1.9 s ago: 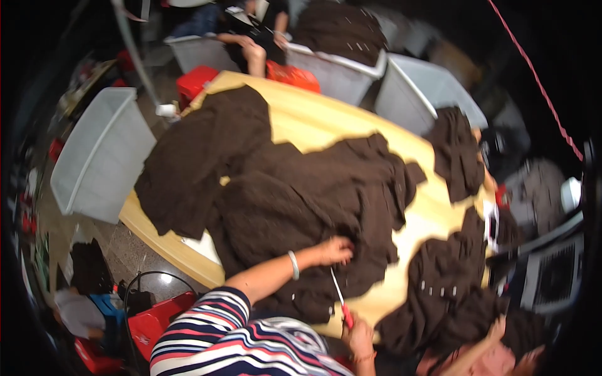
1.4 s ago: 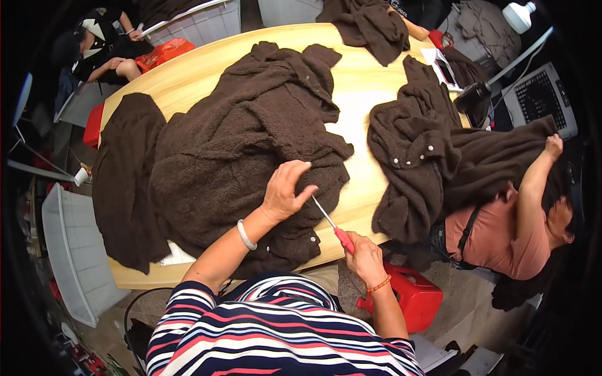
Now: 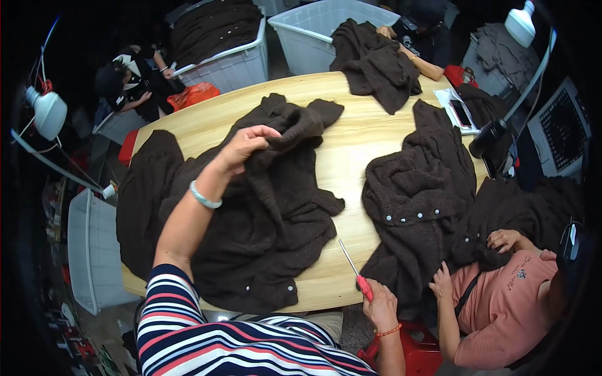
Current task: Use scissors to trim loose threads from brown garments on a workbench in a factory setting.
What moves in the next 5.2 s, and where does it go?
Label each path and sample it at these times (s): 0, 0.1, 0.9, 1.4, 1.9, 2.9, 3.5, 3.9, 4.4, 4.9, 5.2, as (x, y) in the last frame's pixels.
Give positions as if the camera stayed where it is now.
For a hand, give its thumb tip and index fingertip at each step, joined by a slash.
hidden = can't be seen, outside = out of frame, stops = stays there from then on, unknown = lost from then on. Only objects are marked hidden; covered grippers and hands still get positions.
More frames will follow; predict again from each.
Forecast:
red-handled tool with long metal tip: (360, 279) (355, 275) (279, 287) (260, 289) (255, 282) (244, 266) (251, 245) (244, 233) (252, 247) (257, 290) (256, 282)
brown knit cardigan: (263, 179) (249, 178) (233, 204) (230, 207) (228, 209) (236, 204) (237, 200) (231, 197) (230, 202) (235, 205) (233, 206)
left hand: (267, 148)/(277, 140) (220, 178)/(236, 161) (222, 245)/(211, 234) (221, 245)/(220, 241) (218, 235)/(218, 233) (216, 219)/(217, 213) (213, 191)/(215, 184) (214, 199)/(214, 193) (213, 212)/(215, 205) (220, 239)/(223, 233) (219, 243)/(221, 236)
right hand: (365, 292)/(366, 281) (360, 288)/(359, 277) (291, 300)/(284, 285) (273, 305)/(268, 289) (268, 300)/(262, 282) (258, 281)/(257, 268) (261, 263)/(259, 251) (253, 252)/(259, 248) (261, 268)/(263, 256) (271, 306)/(273, 298) (269, 304)/(272, 297)

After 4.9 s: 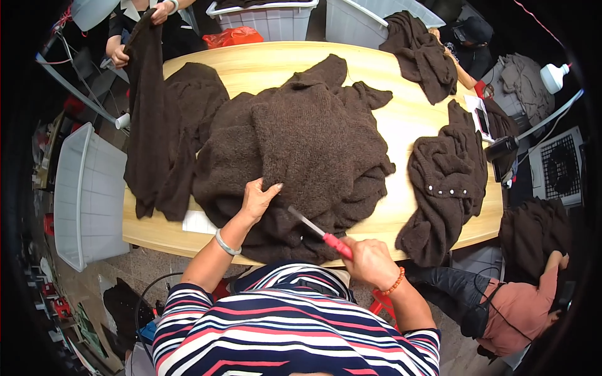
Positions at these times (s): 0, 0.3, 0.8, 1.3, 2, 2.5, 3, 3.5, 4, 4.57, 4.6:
red-handled tool with long metal tip: (329, 239) (331, 230) (330, 232) (320, 251) (411, 215) (450, 194) (386, 205) (371, 214) (325, 218) (317, 228) (319, 227)
brown knit cardigan: (296, 150) (296, 151) (298, 156) (299, 155) (406, 153) (465, 175) stops
brown knit cardigan: hidden hidden hidden hidden hidden (309, 150) (287, 164) (273, 161) (275, 161) (290, 168) (290, 169)
left hand: (279, 184)/(279, 177) (277, 187)/(277, 180) (277, 193)/(276, 186) (269, 198)/(269, 189) (449, 259)/(457, 240) (353, 222)/(364, 197) (270, 171)/(281, 176) (292, 222)/(275, 195) (271, 207)/(277, 192) (300, 254)/(298, 244) (299, 254)/(297, 244)
right hand: (344, 255)/(346, 246) (343, 253)/(346, 245) (344, 253)/(345, 242) (342, 269)/(341, 260) (440, 229)/(439, 214) (445, 206)/(448, 199) (388, 221)/(390, 201) (373, 230)/(375, 211) (338, 233)/(330, 201) (330, 245)/(308, 205) (330, 243)/(309, 203)

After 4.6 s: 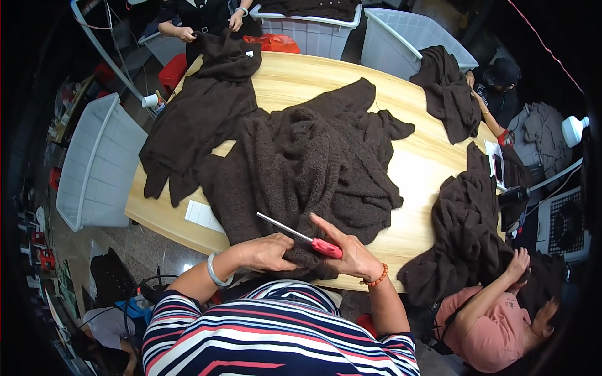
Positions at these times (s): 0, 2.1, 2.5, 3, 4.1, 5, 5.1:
red-handled tool with long metal tip: (317, 244) (356, 215) (356, 220) (339, 226) (320, 240) (345, 250) (355, 251)
brown knit cardigan: (301, 183) (309, 180) (303, 180) (300, 180) (289, 186) (314, 178) (317, 180)
left hand: (293, 266)/(293, 256) (318, 167)/(315, 169) (298, 175)/(300, 171) (293, 179)/(288, 181) (265, 209)/(262, 204) (321, 154)/(339, 142) (324, 147)/(348, 138)
right hand: (325, 263)/(313, 219) (359, 230)/(368, 229) (357, 235)/(363, 228) (344, 242)/(351, 239) (328, 258)/(330, 245) (348, 264)/(351, 251) (355, 264)/(359, 253)

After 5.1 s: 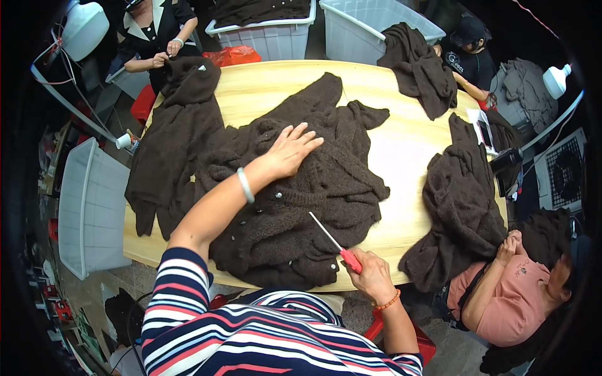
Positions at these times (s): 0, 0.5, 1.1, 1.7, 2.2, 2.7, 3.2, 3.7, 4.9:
red-handled tool with long metal tip: (346, 254) (365, 239) (353, 244) (320, 261) (318, 248) (321, 240) (343, 229) (335, 231) (318, 260)
brown knit cardigan: (296, 188) (290, 184) (283, 201) (285, 200) (285, 200) (289, 197) (294, 194) (299, 194) (290, 198)
left hand: (295, 154)/(317, 139) (274, 236)/(292, 222) (276, 228)/(277, 200) (258, 204)/(265, 198) (264, 198)/(268, 191) (268, 198)/(261, 181) (293, 162)/(290, 168) (284, 164)/(284, 160) (269, 195)/(270, 196)
right hand: (348, 266)/(350, 255) (363, 248)/(366, 239) (352, 255)/(355, 245) (327, 273)/(330, 263) (326, 262)/(329, 251) (328, 255)/(330, 242) (347, 243)/(348, 233) (342, 245)/(344, 236) (327, 275)/(331, 266)

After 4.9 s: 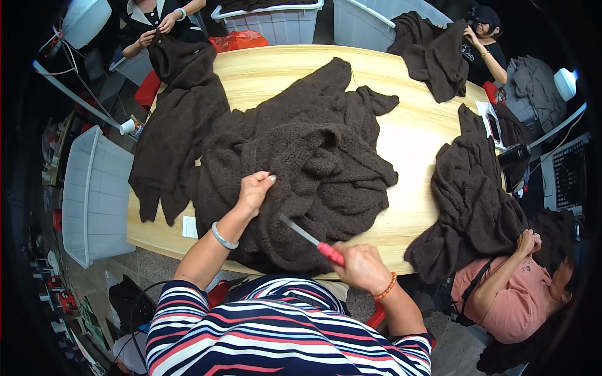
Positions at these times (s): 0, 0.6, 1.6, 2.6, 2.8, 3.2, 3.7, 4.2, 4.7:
red-handled tool with long metal tip: (324, 247) (358, 212) (338, 263) (454, 246) (471, 241) (448, 261) (447, 243) (401, 226) (347, 262)
brown knit cardigan: (296, 183) (299, 178) (294, 181) (502, 209) (478, 196) (473, 189) stops
brown knit cardigan: (438, 61) (438, 61) (438, 61) (438, 61) (438, 61) (429, 122) (395, 113) (316, 157) (305, 164)
left hand: (275, 179)/(276, 181) (326, 140)/(328, 116) (250, 189)/(252, 174) (493, 240)/(511, 216) (444, 172)/(451, 153) (422, 165)/(432, 135) (395, 88)/(402, 70) (288, 207)/(298, 182) (296, 192)/(299, 182)
right hand: (333, 263)/(337, 253) (358, 227)/(365, 223) (345, 275)/(349, 267) (512, 242)/(520, 225) (463, 247)/(462, 249) (443, 265)/(447, 260) (442, 249)/(446, 243) (396, 236)/(401, 224) (352, 274)/(354, 262)

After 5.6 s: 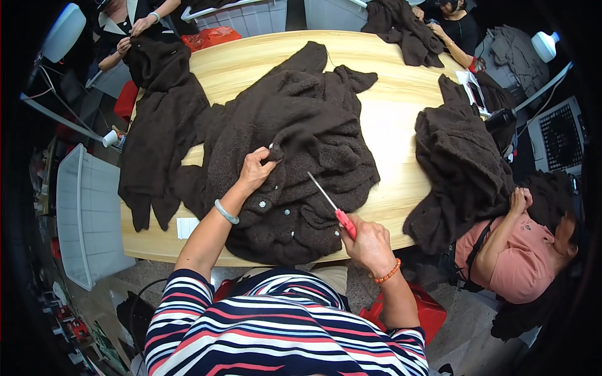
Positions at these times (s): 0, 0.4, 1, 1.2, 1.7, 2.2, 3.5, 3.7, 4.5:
red-handled tool with long metal tip: (340, 214) (323, 202) (322, 224) (313, 231) (311, 256) (331, 218) (315, 235) (297, 225) (389, 188)
brown knit cardigan: (287, 146) (283, 144) (280, 146) (279, 147) (275, 154) (271, 149) (253, 164) (303, 109) (293, 148)
left hand: (276, 162)/(273, 159) (277, 170)/(275, 166) (281, 170)/(281, 160) (281, 173)/(278, 159) (267, 199)/(269, 187) (285, 161)/(280, 143) (217, 125)/(225, 102) (248, 29)/(285, 1) (263, 215)/(262, 185)
right hand: (343, 232)/(345, 221) (332, 217)/(337, 214) (328, 238)/(332, 230) (326, 243)/(329, 235) (325, 262)/(329, 255) (338, 236)/(339, 224) (327, 245)/(329, 234) (309, 233)/(308, 219) (386, 197)/(390, 190)

